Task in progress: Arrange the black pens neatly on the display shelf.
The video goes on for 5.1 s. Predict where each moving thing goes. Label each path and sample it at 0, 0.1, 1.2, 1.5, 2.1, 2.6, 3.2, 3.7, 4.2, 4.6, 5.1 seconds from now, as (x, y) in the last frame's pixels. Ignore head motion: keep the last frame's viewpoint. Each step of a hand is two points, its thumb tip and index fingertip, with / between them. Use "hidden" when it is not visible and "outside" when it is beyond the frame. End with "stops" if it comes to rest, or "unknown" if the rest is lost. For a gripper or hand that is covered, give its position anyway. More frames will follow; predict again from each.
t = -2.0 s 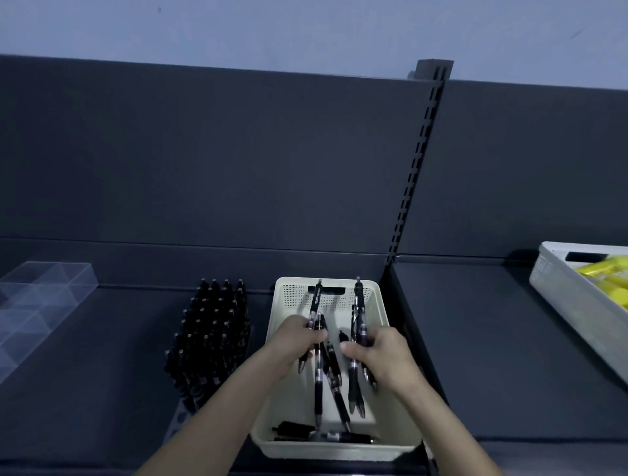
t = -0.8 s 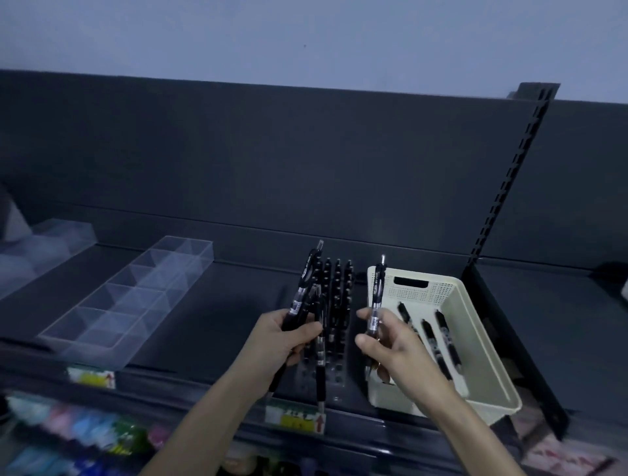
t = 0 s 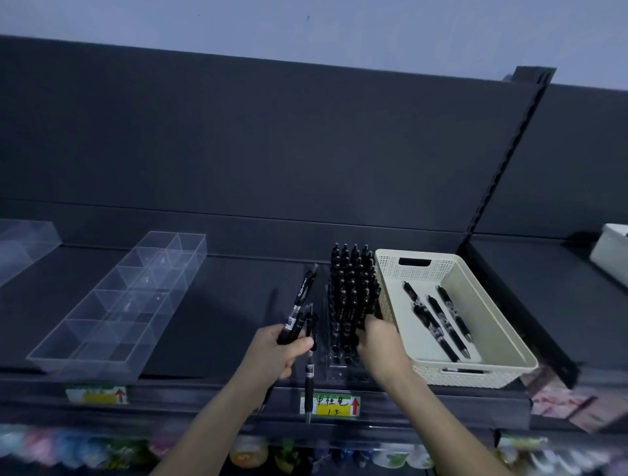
small bunch of black pens: (294, 332) (294, 331) (335, 322) (313, 332) (307, 327) (311, 328) (324, 332) (291, 313) (299, 316) (310, 316) (339, 328)
black pen: hidden hidden (360, 349) (405, 295) (378, 312) (378, 315) hidden hidden hidden hidden hidden
black pen: hidden hidden hidden hidden hidden hidden (331, 345) (369, 303) (343, 328) (342, 322) hidden
left hand: (310, 342)/(304, 345) (311, 341)/(306, 343) (356, 333)/(356, 340) (322, 325)/(337, 337) (315, 334)/(328, 322) (317, 339)/(330, 336) (321, 350)/(331, 355) (290, 336)/(290, 358) (285, 345)/(301, 342) (297, 345)/(312, 335) (324, 341)/(350, 348)
right hand: (364, 331)/(362, 333) (364, 333)/(362, 336) (369, 315)/(370, 327) (410, 281)/(408, 284) (375, 305)/(381, 297) (372, 316)/(381, 313) (343, 320)/(347, 337) (367, 299)/(366, 310) (341, 319)/(349, 331) (337, 319)/(346, 332) (344, 317)/(341, 324)

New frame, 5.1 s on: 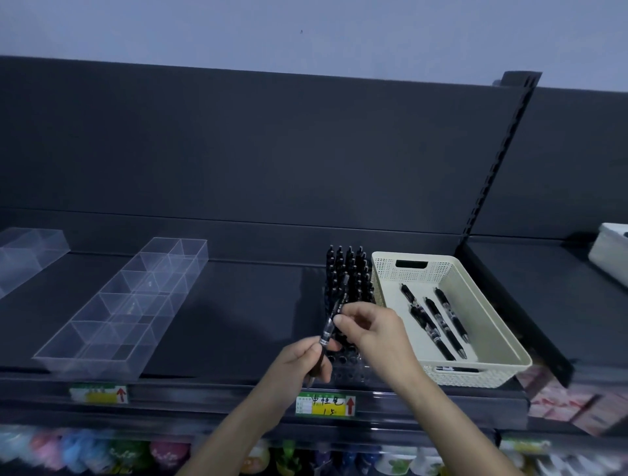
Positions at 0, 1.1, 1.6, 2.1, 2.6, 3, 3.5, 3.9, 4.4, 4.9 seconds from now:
large bunch of black pens: (435, 322) (435, 322) (435, 322) (435, 322) (435, 322) (432, 331) (425, 323) (421, 317) (428, 320) (425, 304)
black pen: hidden hidden hidden hidden hidden hidden hidden hidden (466, 315) (484, 306)
left hand: (317, 339)/(342, 346) (334, 355)/(335, 349) (332, 348)/(334, 348) (434, 314)/(425, 321) (416, 363)/(413, 362) (413, 346)/(419, 335) (425, 318)/(414, 317) (420, 295)/(406, 301) (440, 313)/(427, 311) (436, 306)/(438, 304)
right hand: (335, 315)/(333, 322) (343, 328)/(354, 331) (344, 333)/(351, 323) (478, 323)/(472, 327) (454, 345)/(448, 345) (441, 323)/(439, 321) (440, 317)/(439, 312) (438, 326)/(434, 318) (460, 315)/(463, 306) (477, 309)/(480, 291)

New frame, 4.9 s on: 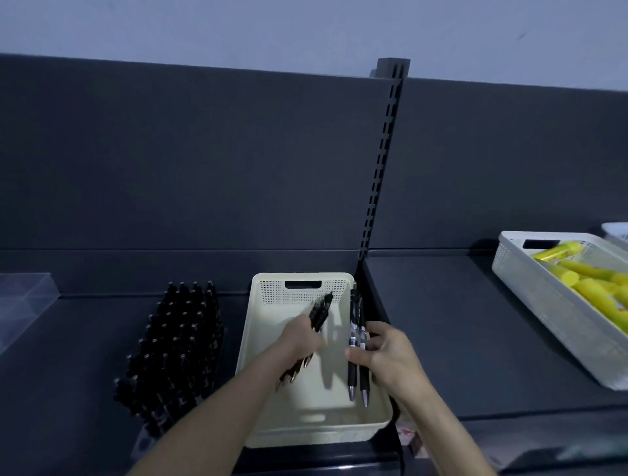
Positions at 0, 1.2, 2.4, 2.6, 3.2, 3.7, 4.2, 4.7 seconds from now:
large bunch of black pens: (307, 339) (77, 439) (56, 448) (61, 449) (70, 442) (51, 456) (64, 449) (59, 465)
black pen: (357, 345) (220, 390) (188, 400) (183, 404) hidden hidden hidden hidden
black pen: hidden hidden hidden hidden (177, 386) (190, 401) (187, 399) hidden
left hand: (317, 341)/(318, 339) (100, 440)/(99, 421) (80, 461)/(66, 447) (79, 466)/(79, 445) (81, 453)/(81, 447) (69, 457)/(56, 468) (72, 460)/(77, 458) (84, 468)/outside
right hand: (343, 352)/(359, 323) (218, 391)/(207, 395) (175, 401)/(194, 396) (168, 412)/(189, 401) (170, 384)/(166, 409) (186, 392)/(196, 400) (183, 400)/(197, 380) (91, 427)/(77, 449)

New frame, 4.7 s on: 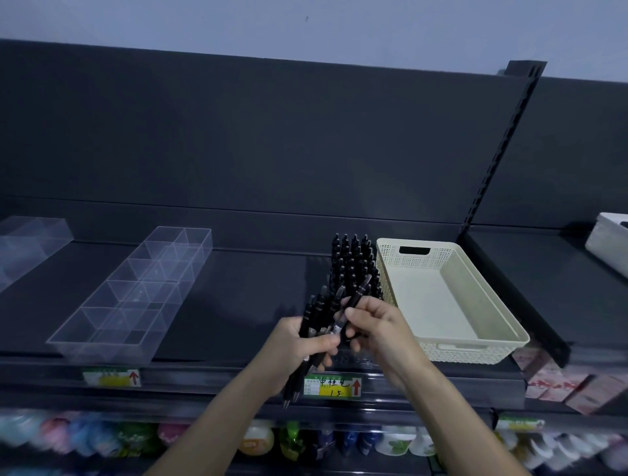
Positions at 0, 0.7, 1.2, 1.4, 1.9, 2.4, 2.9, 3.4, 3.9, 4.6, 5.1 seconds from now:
large bunch of black pens: (312, 339) (281, 345) (288, 341) (288, 340) (297, 342) (315, 343) (292, 337) (296, 344) (318, 349) (303, 338) (321, 352)
black pen: hidden hidden hidden hidden hidden (345, 324) (374, 305) (355, 321) hidden hidden hidden
black pen: hidden hidden hidden hidden hidden hidden hidden hidden (338, 324) (378, 310) (372, 321)
left hand: (339, 338)/(335, 342) (292, 334)/(296, 335) (295, 334)/(302, 332) (296, 333)/(304, 333) (307, 336)/(317, 335) (334, 339)/(339, 334) (308, 322)/(307, 332) (306, 336)/(316, 337) (338, 343)/(340, 338) (309, 330)/(314, 343) (329, 346)/(333, 338)
right hand: (343, 312)/(349, 320) (335, 312)/(350, 317) (332, 319)/(346, 325) (335, 320)/(348, 331) (337, 317)/(340, 330) (348, 313)/(352, 332) (373, 303)/(377, 317) (351, 315)/(358, 330) (342, 319)/(342, 324) (376, 308)/(377, 316) (369, 323)/(374, 336)

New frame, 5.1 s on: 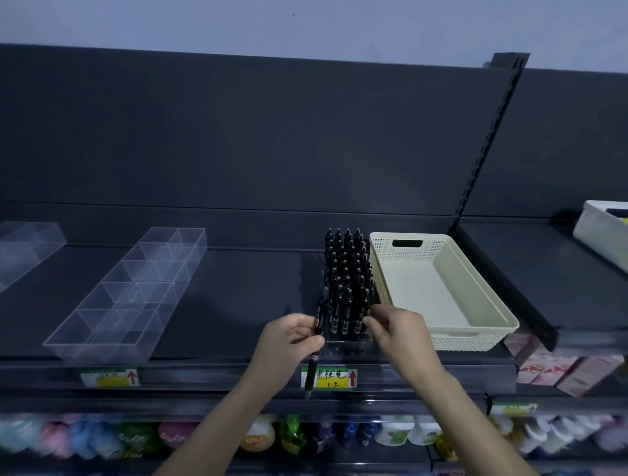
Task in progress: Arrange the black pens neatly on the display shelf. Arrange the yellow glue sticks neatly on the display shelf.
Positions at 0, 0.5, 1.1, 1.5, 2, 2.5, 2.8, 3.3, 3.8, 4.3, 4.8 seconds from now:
cream plastic basket: (436, 292) (436, 292) (436, 292) (436, 292) (437, 293) (513, 226) (573, 253) (574, 253) (494, 241) stops
white basket of yellow glue sticks: (604, 234) (604, 234) (604, 234) (604, 234) (604, 234) (604, 234) (604, 234) (604, 234) outside outside outside
large bunch of black pens: (316, 343) (384, 323) (372, 311) hidden hidden hidden hidden hidden hidden hidden hidden
left hand: (323, 337)/(327, 329) (341, 336)/(345, 328) (324, 339)/(338, 326) (332, 338)/(343, 332) (420, 338)/(425, 328) (493, 279)/(532, 267) (560, 273)/(576, 278) outside outside outside outside
right hand: (363, 314)/(367, 327) (386, 308)/(394, 326) (369, 303)/(375, 308) (389, 308)/(393, 294) (478, 326)/(469, 326) (582, 268)/(578, 276) outside outside outside outside outside

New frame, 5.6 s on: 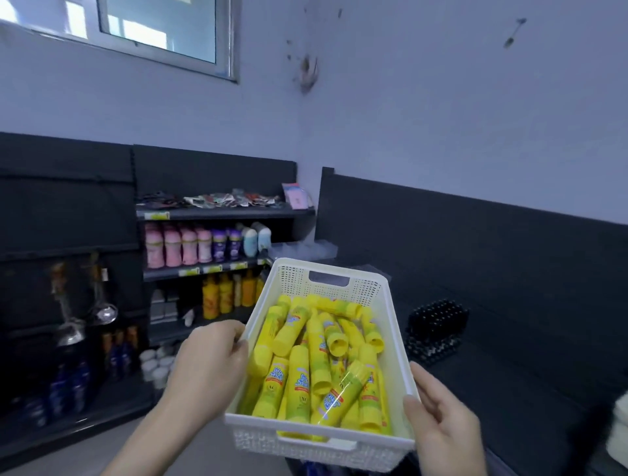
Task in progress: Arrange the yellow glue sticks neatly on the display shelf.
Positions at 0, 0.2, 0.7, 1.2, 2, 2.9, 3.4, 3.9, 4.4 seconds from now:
white basket of yellow glue sticks: (322, 363) (281, 332) (300, 267) (351, 277) (371, 299) (381, 299) stops
pair of yellow glue sticks: hidden hidden hidden hidden hidden (385, 297) (369, 260) (341, 244) (343, 251)
yellow glue stick: hidden hidden hidden hidden (388, 297) (395, 293) (386, 278) (373, 255) (367, 267)
left hand: (236, 336)/(238, 344) (209, 310)/(210, 320) (263, 249)/(266, 254) (328, 260)/(324, 263) (356, 277)/(358, 279) (387, 299)/(392, 292) (374, 263)/(376, 260) (345, 247)/(345, 241) (347, 253)/(348, 249)
right hand: (404, 403)/(396, 363) (337, 357)/(336, 329) (330, 286)/(329, 268) (367, 289)/(368, 277) (388, 316)/(399, 314) (387, 294)/(390, 292) (387, 273)/(382, 274) (371, 254)/(374, 254) (367, 266)/(371, 265)

